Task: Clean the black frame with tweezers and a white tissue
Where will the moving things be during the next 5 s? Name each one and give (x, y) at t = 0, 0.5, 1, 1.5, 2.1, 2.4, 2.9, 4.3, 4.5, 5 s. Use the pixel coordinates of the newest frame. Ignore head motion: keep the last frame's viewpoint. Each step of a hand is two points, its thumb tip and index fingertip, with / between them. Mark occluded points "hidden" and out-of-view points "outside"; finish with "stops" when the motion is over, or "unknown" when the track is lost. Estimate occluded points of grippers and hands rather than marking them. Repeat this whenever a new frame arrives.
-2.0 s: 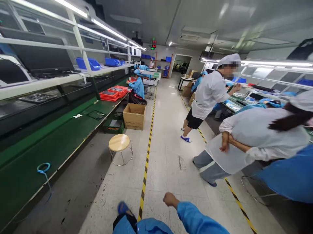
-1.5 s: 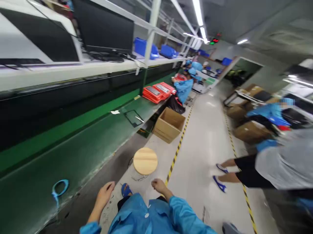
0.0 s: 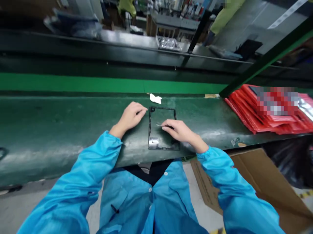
metal tweezers: (162, 126) (152, 106) (161, 122) (162, 125) (153, 111) (147, 111) (145, 108) (141, 113) (141, 113) (143, 112)
black rectangular plastic frame: (163, 129) (164, 126) (164, 126) (164, 126) (163, 125) stops
left hand: (147, 112)/(148, 115) (145, 112)/(142, 119) (144, 121)/(137, 124) (150, 141)/(154, 117) (155, 144)/(154, 116) (156, 141)/(154, 117) stops
right hand: (164, 128)/(162, 128) (154, 115)/(154, 117) (156, 124)/(152, 123) (155, 128)/(151, 128) (155, 128)/(156, 128) (154, 127)/(156, 129) (155, 128)/(155, 129) stops

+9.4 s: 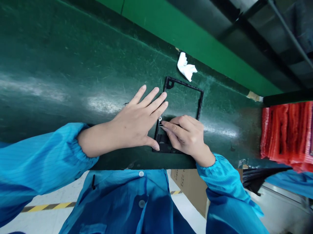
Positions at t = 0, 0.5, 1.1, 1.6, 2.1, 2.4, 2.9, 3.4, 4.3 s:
right hand: (166, 128)/(163, 124) (166, 127)/(164, 127) (168, 130)/(165, 129) (172, 125)/(163, 121) (173, 125)/(164, 121) (171, 128)/(162, 125) (171, 130)/(162, 126) stops

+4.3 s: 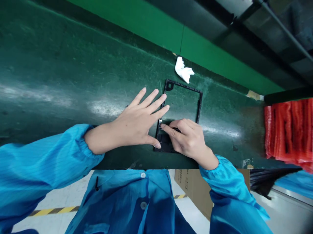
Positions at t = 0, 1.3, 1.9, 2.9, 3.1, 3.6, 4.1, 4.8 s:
left hand: (162, 145)/(170, 108) (163, 138)/(169, 121) (158, 122)/(157, 127) (158, 153)/(168, 114) stops
right hand: (171, 131)/(162, 126) (174, 129)/(166, 127) (173, 129)/(170, 127) (170, 131)/(166, 129) (171, 130)/(167, 130) (171, 131)/(168, 133) (172, 130)/(166, 129) (170, 131)/(165, 131)

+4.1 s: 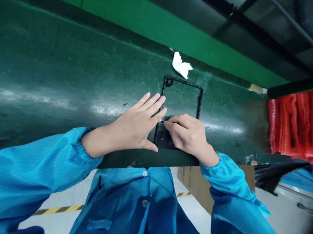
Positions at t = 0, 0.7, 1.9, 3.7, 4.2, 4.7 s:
metal tweezers: (164, 124) (164, 125) (164, 126) (171, 128) (167, 131) (162, 143)
black rectangular plastic frame: (180, 113) (181, 115) (186, 113) (181, 116) stops
left hand: (157, 149)/(166, 111) (156, 151)/(167, 110) (157, 148)/(168, 104) unknown
right hand: (172, 127)/(165, 127) (170, 129)/(165, 129) (188, 134)/(189, 124) (173, 131)/(167, 127) (171, 133)/(166, 131) (166, 145)/(160, 141)

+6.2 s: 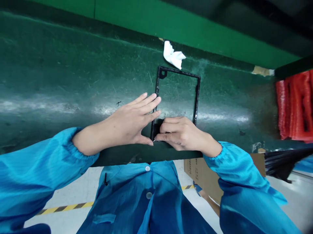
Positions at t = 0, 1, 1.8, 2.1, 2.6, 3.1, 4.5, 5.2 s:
metal tweezers: (158, 139) (159, 137) (163, 140) (164, 135) (165, 127) (168, 130) (163, 117) (161, 121)
black rectangular plastic frame: (176, 106) (176, 105) (176, 103) (176, 102) (175, 96) (175, 102) (176, 100) (174, 99)
left hand: (150, 143)/(165, 113) (150, 143)/(164, 113) (159, 139)/(162, 111) (158, 138)/(161, 111) (158, 140)/(160, 109) (158, 142)/(161, 110) (143, 107)/(147, 110) (163, 136)/(162, 106)
right hand: (162, 137)/(155, 139) (160, 137)/(161, 138) (166, 141)/(169, 144) (167, 142)/(168, 151) (171, 136)/(171, 141) (172, 132)/(173, 131) (166, 118)/(162, 116) (164, 122)/(160, 121)

